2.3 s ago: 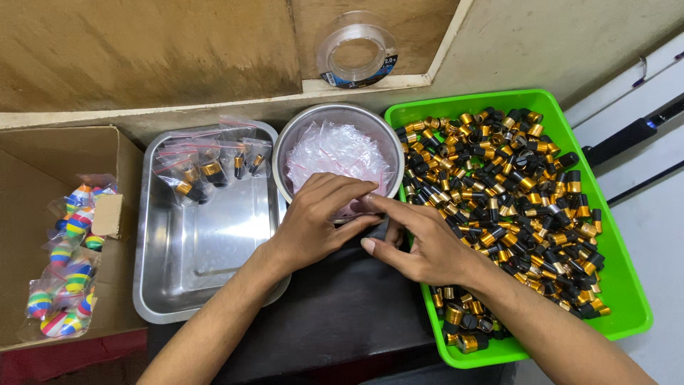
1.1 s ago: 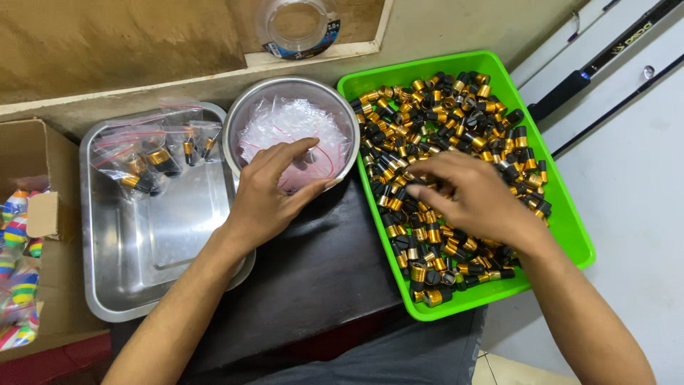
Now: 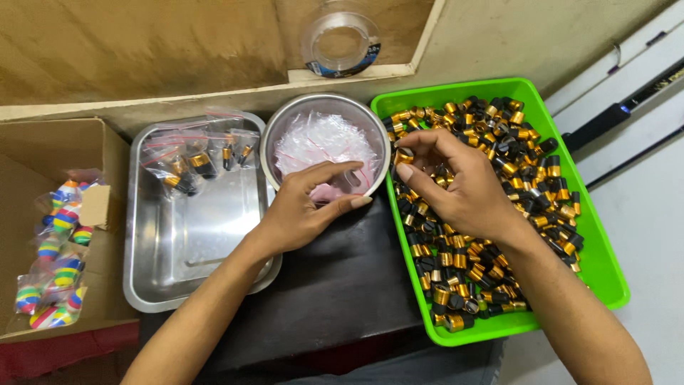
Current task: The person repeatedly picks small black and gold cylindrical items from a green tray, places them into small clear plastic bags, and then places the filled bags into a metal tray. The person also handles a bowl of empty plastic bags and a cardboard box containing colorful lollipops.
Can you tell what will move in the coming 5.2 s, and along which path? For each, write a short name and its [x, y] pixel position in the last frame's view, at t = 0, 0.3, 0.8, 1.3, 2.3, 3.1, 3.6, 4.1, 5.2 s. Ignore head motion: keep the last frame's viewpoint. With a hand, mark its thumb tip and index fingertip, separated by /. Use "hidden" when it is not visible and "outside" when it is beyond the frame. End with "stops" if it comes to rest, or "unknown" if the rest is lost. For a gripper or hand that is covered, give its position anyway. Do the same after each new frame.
small clear zip bag: [347, 184] [341, 185] [336, 192] [338, 183] [345, 191] [344, 194] [345, 196] [343, 188] [162, 193]
black and gold cylindrical cap: [404, 158] [365, 165] [345, 200] [347, 197] [351, 193] [348, 197] [349, 198] [340, 197] [160, 199]
left hand: [363, 200]/[364, 164] [362, 201]/[370, 171] [355, 187]/[373, 183] [357, 188]/[362, 174] [350, 178]/[355, 175] [349, 178]/[355, 178] [355, 182]/[357, 182] [352, 179]/[353, 182] [152, 184]/[170, 179]
right hand: [402, 171]/[400, 142] [369, 179]/[377, 142] [363, 186]/[355, 172] [363, 187]/[354, 182] [367, 179]/[364, 170] [366, 181]/[362, 180] [366, 184]/[367, 178] [379, 371]/[406, 366] [352, 245]/[354, 244]

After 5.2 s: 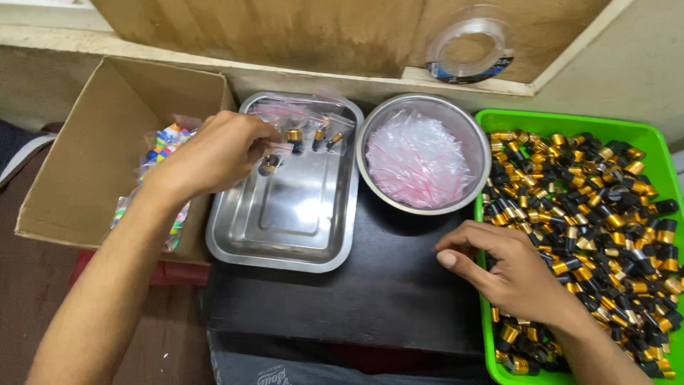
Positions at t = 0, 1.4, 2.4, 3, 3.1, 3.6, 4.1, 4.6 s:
small clear zip bag: hidden hidden hidden hidden [411, 154] [454, 184] [450, 199] [448, 203]
left hand: [259, 148]/[273, 147] [243, 152]/[267, 136] [396, 185]/[405, 164] [392, 164]/[396, 159] [401, 158]/[407, 154] [459, 180]/[464, 169] [449, 197]/[457, 179] [440, 203]/[457, 189]
right hand: [441, 256]/[438, 256] [433, 257]/[433, 256] [431, 258]/[429, 257] [436, 255]/[431, 252] [442, 247]/[436, 241] [466, 189]/[476, 157] [458, 196]/[452, 172] [455, 203]/[461, 183]

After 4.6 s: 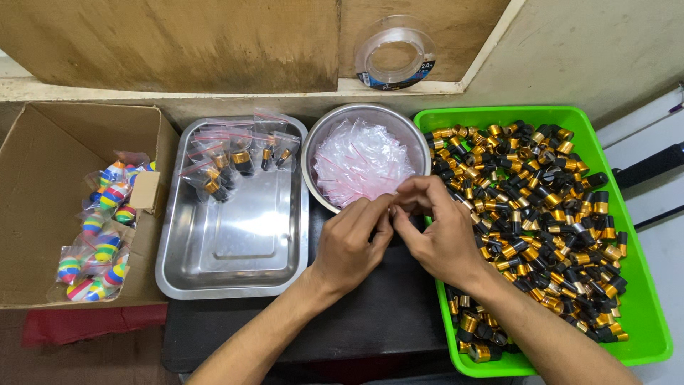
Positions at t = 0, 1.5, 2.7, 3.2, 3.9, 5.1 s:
slim black and gold cylindrical cap: hidden hidden hidden hidden [493, 194] [400, 212]
left hand: [383, 209]/[395, 195] [400, 226]/[402, 201] stops
right hand: [397, 207]/[399, 188] [390, 220]/[390, 242] [479, 169]/[479, 157] [522, 199]/[529, 190] [496, 191]/[494, 189] [417, 214]/[404, 198]

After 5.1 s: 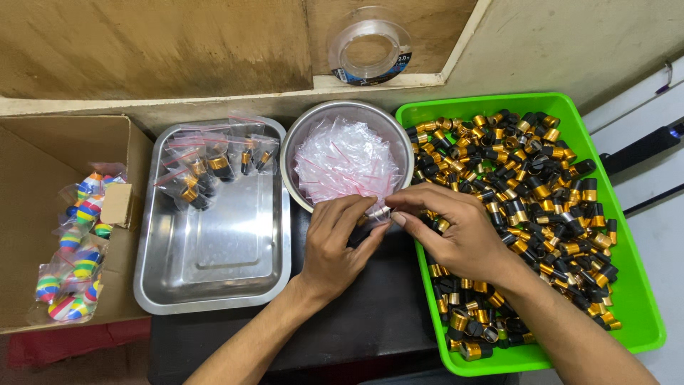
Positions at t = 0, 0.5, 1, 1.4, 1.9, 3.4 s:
small clear zip bag: [373, 216] [368, 222] [383, 224] [387, 224] [388, 228] [380, 240]
slim black and gold cylindrical cap: [379, 213] [370, 228] [382, 231] [389, 231] [389, 234] [377, 245]
left hand: [386, 222]/[376, 198] [388, 230]/[371, 201] [380, 217]/[383, 211] [378, 214]/[383, 214] [378, 216]/[384, 217] [370, 221]/[378, 219]
right hand: [398, 214]/[384, 198] [387, 224]/[377, 219] [399, 218]/[391, 203] [402, 215]/[396, 195] [400, 221]/[396, 203] [397, 221]/[398, 226]

